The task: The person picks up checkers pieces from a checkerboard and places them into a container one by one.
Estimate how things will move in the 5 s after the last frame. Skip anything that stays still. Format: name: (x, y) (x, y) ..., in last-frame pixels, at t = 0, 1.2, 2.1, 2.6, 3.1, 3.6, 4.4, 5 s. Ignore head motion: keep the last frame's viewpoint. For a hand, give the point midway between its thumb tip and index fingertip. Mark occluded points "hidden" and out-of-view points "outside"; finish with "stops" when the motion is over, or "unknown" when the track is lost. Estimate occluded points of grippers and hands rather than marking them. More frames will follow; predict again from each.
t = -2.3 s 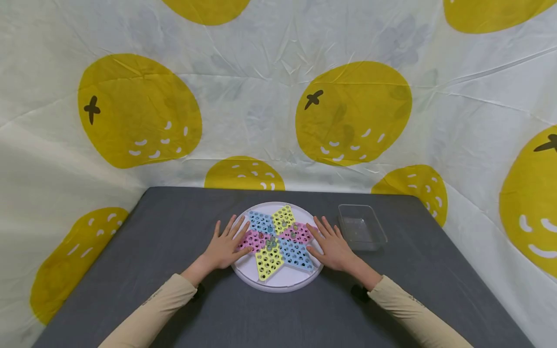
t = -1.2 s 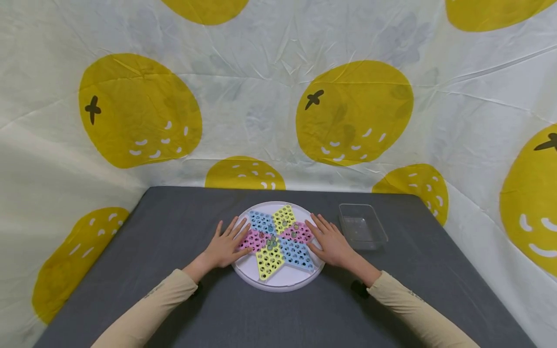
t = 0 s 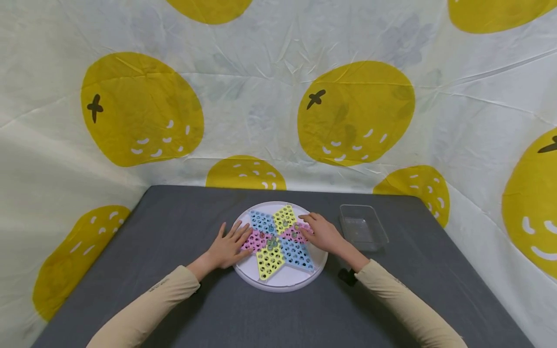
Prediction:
glass marble: (295, 226) (295, 226) (295, 227) (295, 227) (296, 227) (297, 226) (305, 224) (315, 221)
right hand: (305, 225) (301, 226) (300, 229) (300, 229) (301, 228) (303, 228) (310, 225) (321, 223)

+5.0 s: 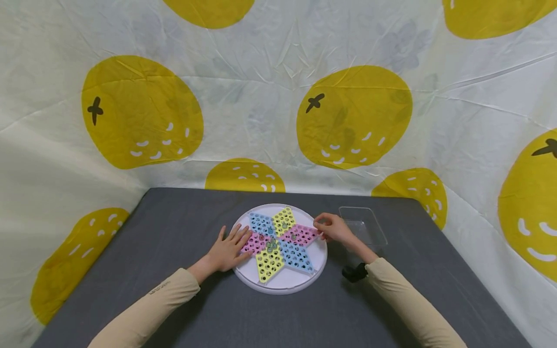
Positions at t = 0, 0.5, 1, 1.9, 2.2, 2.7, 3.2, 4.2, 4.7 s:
glass marble: (314, 223) (331, 220) (346, 218) (361, 217) (361, 217) (353, 247) stops
right hand: (319, 225) (337, 222) (353, 218) (368, 217) (369, 217) (367, 217) (367, 218) (345, 219) (329, 223)

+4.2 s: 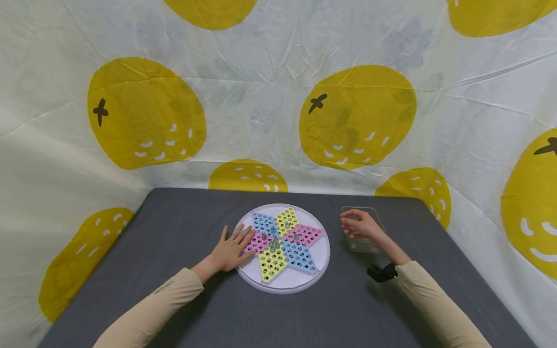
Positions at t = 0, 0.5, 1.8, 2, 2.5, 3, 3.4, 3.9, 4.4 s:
right hand: (348, 219) (332, 223) (303, 229) (302, 231) (301, 234) (303, 236) stops

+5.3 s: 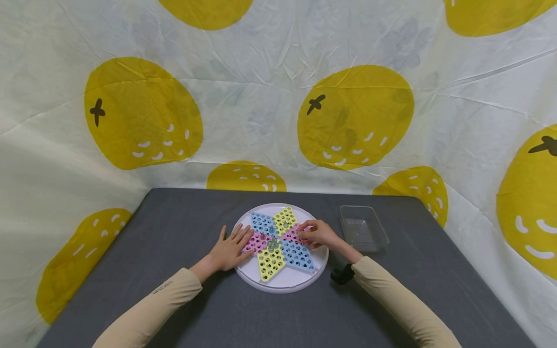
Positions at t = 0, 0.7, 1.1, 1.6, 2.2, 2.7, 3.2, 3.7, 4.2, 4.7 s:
glass marble: (298, 233) (312, 229) (322, 225) (336, 220) (352, 217) (359, 215) (363, 214) (359, 242) stops
right hand: (304, 235) (317, 231) (328, 227) (343, 222) (358, 218) (367, 215) (370, 214) (371, 215) (371, 216) (366, 216)

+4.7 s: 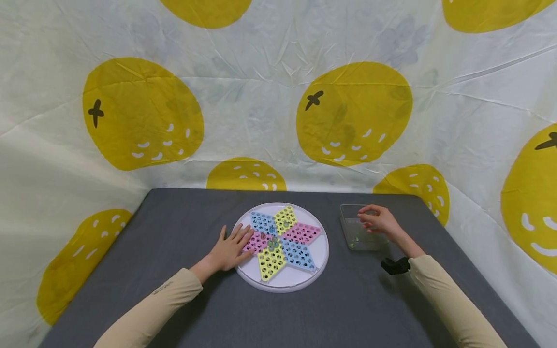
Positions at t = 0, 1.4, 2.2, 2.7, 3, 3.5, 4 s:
right hand: (366, 215) (327, 217) (302, 223) (293, 222) stops

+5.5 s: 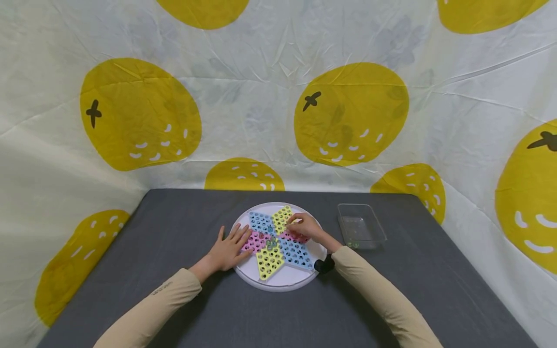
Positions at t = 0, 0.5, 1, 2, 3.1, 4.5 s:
glass marble: (287, 225) (294, 225) (300, 224) (324, 222) (351, 221) (364, 217)
right hand: (292, 227) (299, 226) (306, 226) (330, 223) (359, 221) (371, 217)

